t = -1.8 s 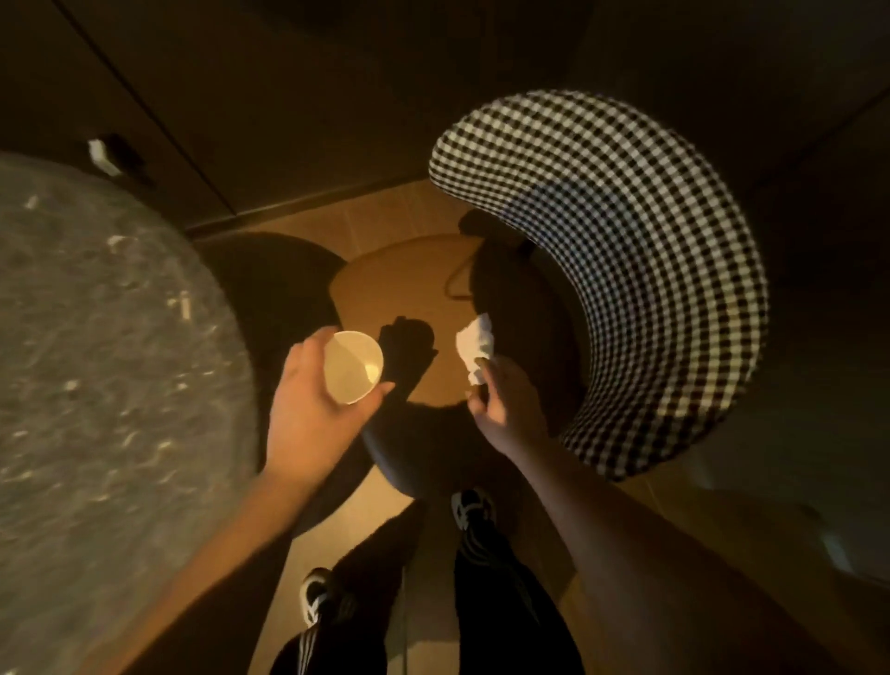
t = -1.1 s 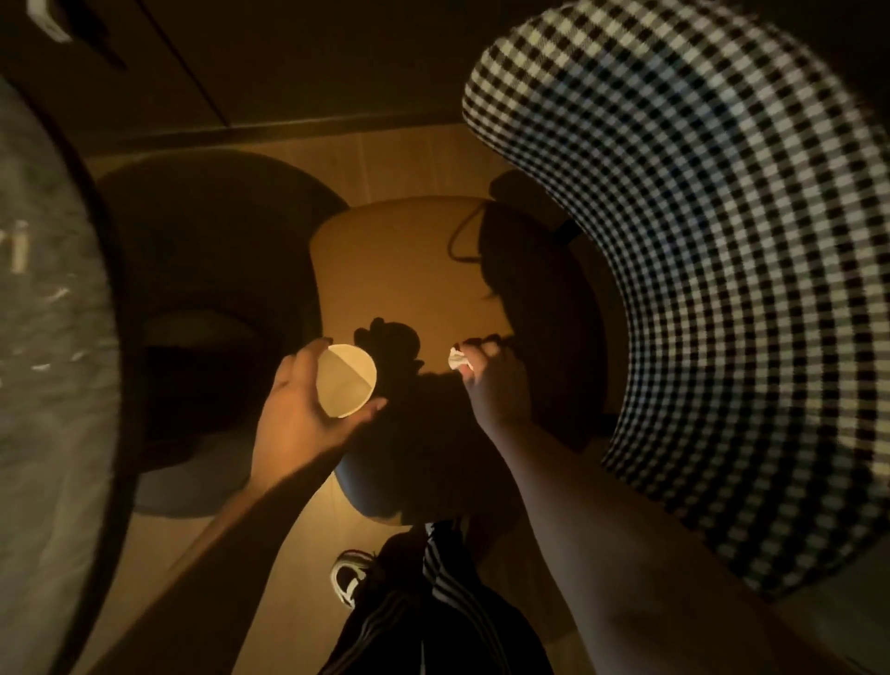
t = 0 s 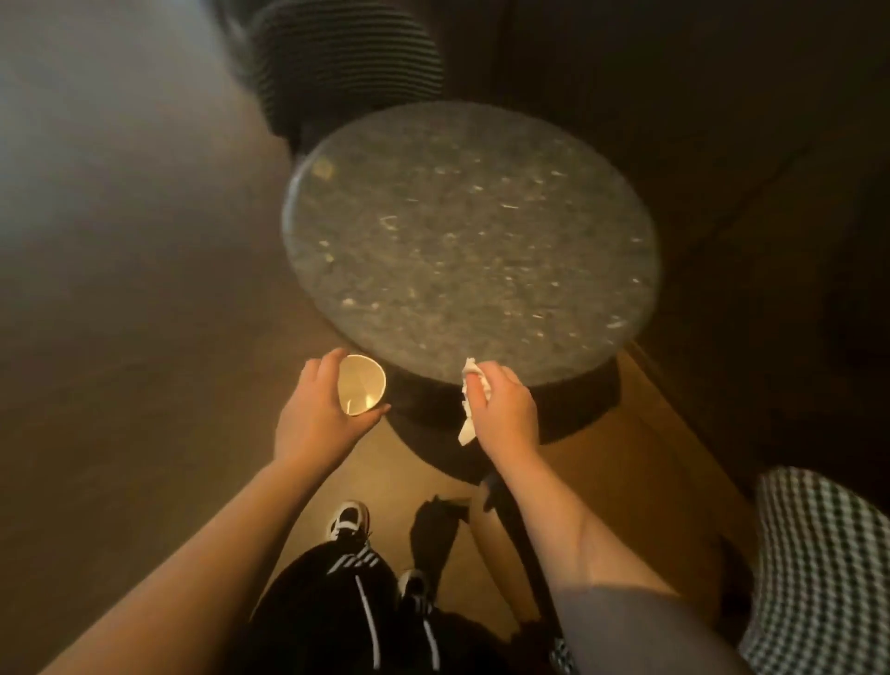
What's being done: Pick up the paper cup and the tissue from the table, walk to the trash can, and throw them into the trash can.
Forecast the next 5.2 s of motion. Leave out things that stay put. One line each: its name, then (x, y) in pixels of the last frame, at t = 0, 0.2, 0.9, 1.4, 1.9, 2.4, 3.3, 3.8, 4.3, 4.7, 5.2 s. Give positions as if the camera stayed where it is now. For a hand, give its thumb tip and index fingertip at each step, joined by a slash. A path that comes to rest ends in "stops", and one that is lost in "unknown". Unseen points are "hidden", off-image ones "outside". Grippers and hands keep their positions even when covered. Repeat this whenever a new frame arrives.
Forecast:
red paper cup: (360, 384) (241, 425) outside outside outside outside outside outside outside outside outside
crumpled white tissue: (471, 398) (367, 399) (8, 376) outside outside outside outside outside outside outside outside
left hand: (389, 405)/(348, 349) (279, 432)/(213, 392) outside outside outside outside outside outside outside outside outside
right hand: (470, 370)/(467, 375) (359, 374)/(361, 381) outside/(5, 366) outside outside outside outside outside outside outside outside

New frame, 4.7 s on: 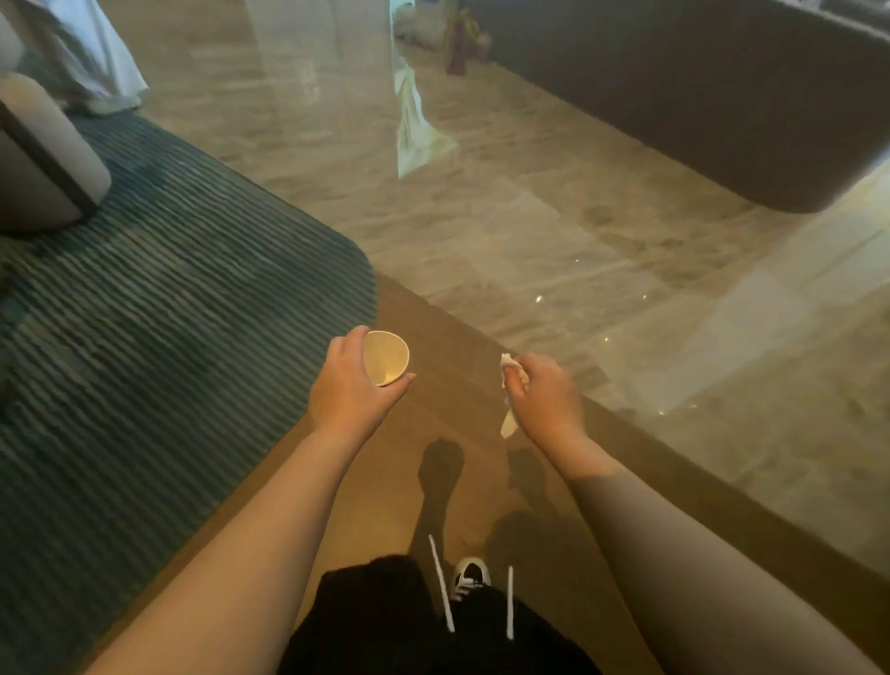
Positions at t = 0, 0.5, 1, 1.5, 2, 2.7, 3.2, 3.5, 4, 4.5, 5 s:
red paper cup: (385, 358) (354, 171) (313, 70) outside outside outside outside outside outside outside outside
crumpled white tissue: (509, 390) (437, 179) (380, 89) (334, 3) outside outside outside outside outside outside outside
left hand: (411, 372)/(366, 328) (375, 183)/(338, 165) (331, 84)/(299, 73) (290, 9)/outside outside outside outside outside outside outside outside
right hand: (508, 364)/(509, 380) (434, 176)/(441, 189) (374, 78)/(380, 92) outside/(334, 5) outside outside outside outside outside outside outside

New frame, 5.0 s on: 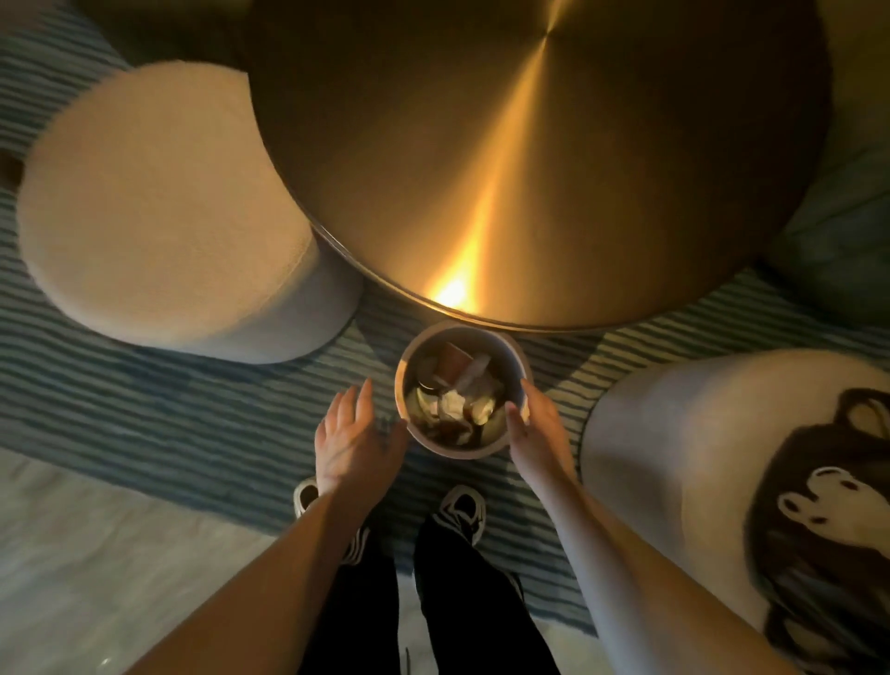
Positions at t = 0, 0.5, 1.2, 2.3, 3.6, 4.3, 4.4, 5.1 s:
left hand: (404, 417)/(363, 376) (75, 447)/outside outside outside outside outside outside outside
right hand: (508, 400)/(520, 378) (266, 408)/(291, 341) outside outside outside outside outside outside

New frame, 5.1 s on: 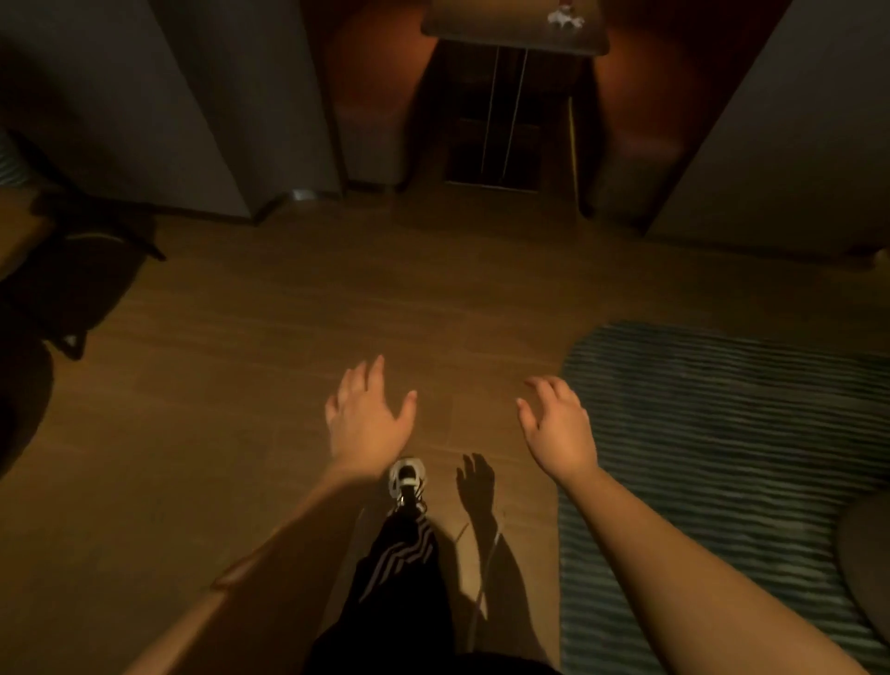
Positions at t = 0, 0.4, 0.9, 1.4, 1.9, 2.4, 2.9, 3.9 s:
crumpled white tissue: (565, 18) (565, 18) (565, 18) (565, 18) (565, 18) (565, 15) (580, 16) outside
left hand: (412, 385)/(377, 349) (426, 192)/(407, 175) (495, 104)/(482, 87) (533, 22)/(520, 11) outside (540, 5)/outside outside outside
right hand: (522, 398)/(528, 380) (506, 207)/(514, 203) (547, 122)/(552, 119) (571, 38)/(575, 39) (568, 0)/(571, 1) (553, 22)/(559, 16) (579, 21)/(581, 16) (578, 0)/outside

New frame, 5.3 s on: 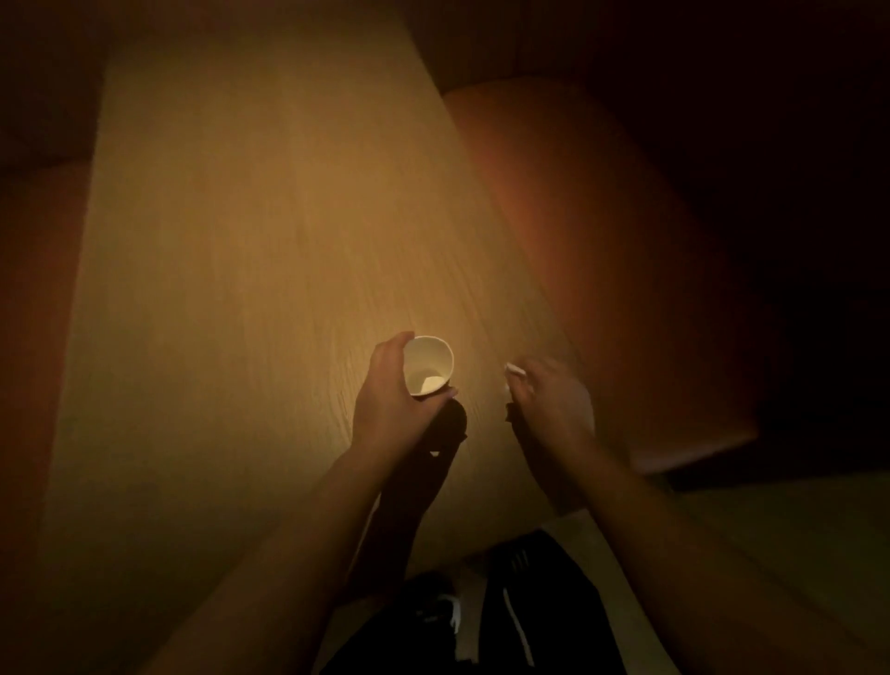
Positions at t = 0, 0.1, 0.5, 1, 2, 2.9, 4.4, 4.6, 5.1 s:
red paper cup: (427, 366) (452, 386) (707, 561) outside hidden hidden hidden hidden hidden
crumpled white tissue: (515, 373) (543, 405) outside outside hidden hidden hidden hidden hidden
left hand: (454, 388)/(411, 331) (478, 412)/(441, 348) (721, 630)/(728, 528) outside unknown
right hand: (512, 371)/(510, 369) (543, 405)/(541, 406) outside/(798, 664) outside unknown

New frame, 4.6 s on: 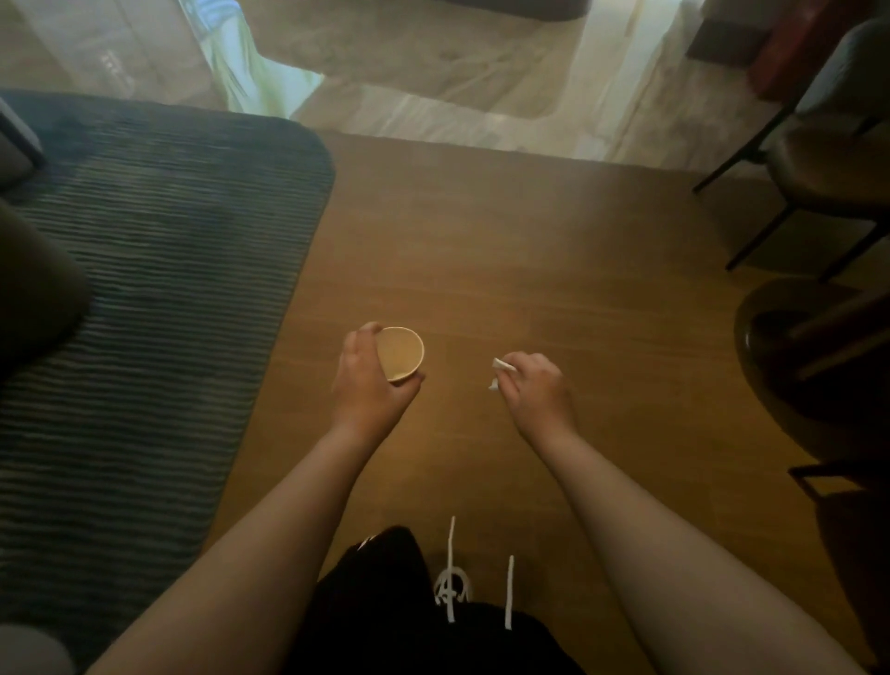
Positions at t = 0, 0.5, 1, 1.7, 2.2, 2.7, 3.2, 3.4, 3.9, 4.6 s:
red paper cup: (399, 353) (401, 160) (401, 66) outside outside outside outside outside outside outside
crumpled white tissue: (502, 369) (482, 168) (456, 71) (371, 1) outside outside outside outside outside outside
left hand: (422, 370)/(379, 324) (417, 172)/(387, 141) (415, 75)/(387, 51) outside outside outside outside outside outside outside
right hand: (499, 367)/(501, 367) (481, 163)/(482, 169) (454, 65)/(455, 73) outside/(370, 4) outside outside outside outside outside outside

